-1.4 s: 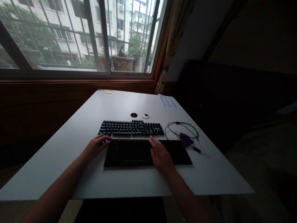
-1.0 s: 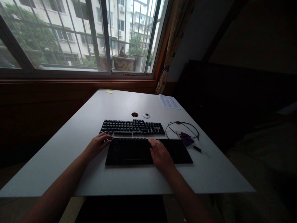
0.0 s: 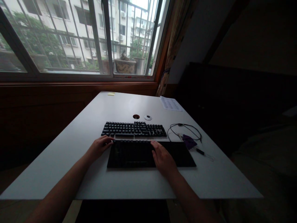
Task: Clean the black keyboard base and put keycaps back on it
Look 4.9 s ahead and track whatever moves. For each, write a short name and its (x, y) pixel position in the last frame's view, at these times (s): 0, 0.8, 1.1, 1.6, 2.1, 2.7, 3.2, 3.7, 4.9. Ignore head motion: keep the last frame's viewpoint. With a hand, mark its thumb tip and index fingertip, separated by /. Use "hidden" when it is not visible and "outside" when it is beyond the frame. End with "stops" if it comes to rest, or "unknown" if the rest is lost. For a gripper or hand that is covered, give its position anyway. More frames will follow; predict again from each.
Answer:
left hand: (113, 143)/(114, 141) (113, 142)/(114, 141) (113, 143)/(114, 141) (112, 143)/(114, 141) (112, 143)/(114, 141) (112, 143)/(114, 141) (112, 143)/(114, 142) (112, 143)/(114, 141) (129, 121)/(129, 122)
right hand: (154, 151)/(150, 142) (154, 151)/(149, 143) (154, 151)/(150, 143) (152, 151)/(151, 142) (152, 151)/(151, 142) (152, 151)/(151, 142) (153, 151)/(153, 140) (155, 150)/(154, 140) (163, 148)/(161, 141)

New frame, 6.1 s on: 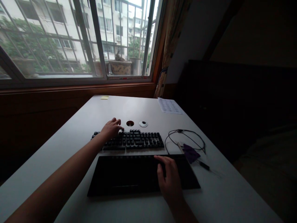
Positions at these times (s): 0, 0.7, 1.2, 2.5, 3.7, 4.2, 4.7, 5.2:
black keycap: (121, 131) (118, 131) (121, 130) (129, 168) (136, 172) (139, 170) (155, 156) (154, 155)
left hand: (118, 130)/(124, 131) (119, 129)/(120, 129) (122, 131)/(122, 130) (126, 172)/(130, 169) (131, 176)/(132, 174) (130, 173)/(134, 172) (127, 172)/(133, 173) (127, 173)/(133, 173)
right hand: (160, 165)/(157, 157) (161, 166)/(158, 158) (162, 166)/(158, 159) (153, 174)/(145, 172) (138, 175)/(136, 172) (142, 173)/(139, 170) (157, 159)/(155, 156) (156, 158)/(153, 156)

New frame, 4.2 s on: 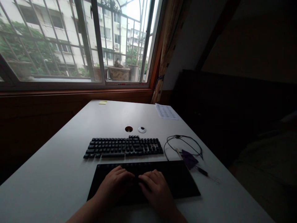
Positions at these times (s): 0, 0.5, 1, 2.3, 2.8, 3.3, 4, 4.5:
black keycap: (139, 178) (155, 163) (153, 162) (151, 163) hidden hidden hidden hidden
left hand: (130, 182)/(133, 180) (127, 181)/(133, 182) (126, 182)/(132, 182) (103, 170)/(105, 162) (97, 168)/(101, 163) (96, 169)/(100, 165) stops
right hand: (143, 181)/(139, 178) (157, 166)/(154, 163) (155, 165)/(152, 163) (153, 161)/(153, 162) (158, 171)/(153, 160) (154, 179)/(152, 164) (147, 184)/(142, 169) (147, 183)/(145, 167)

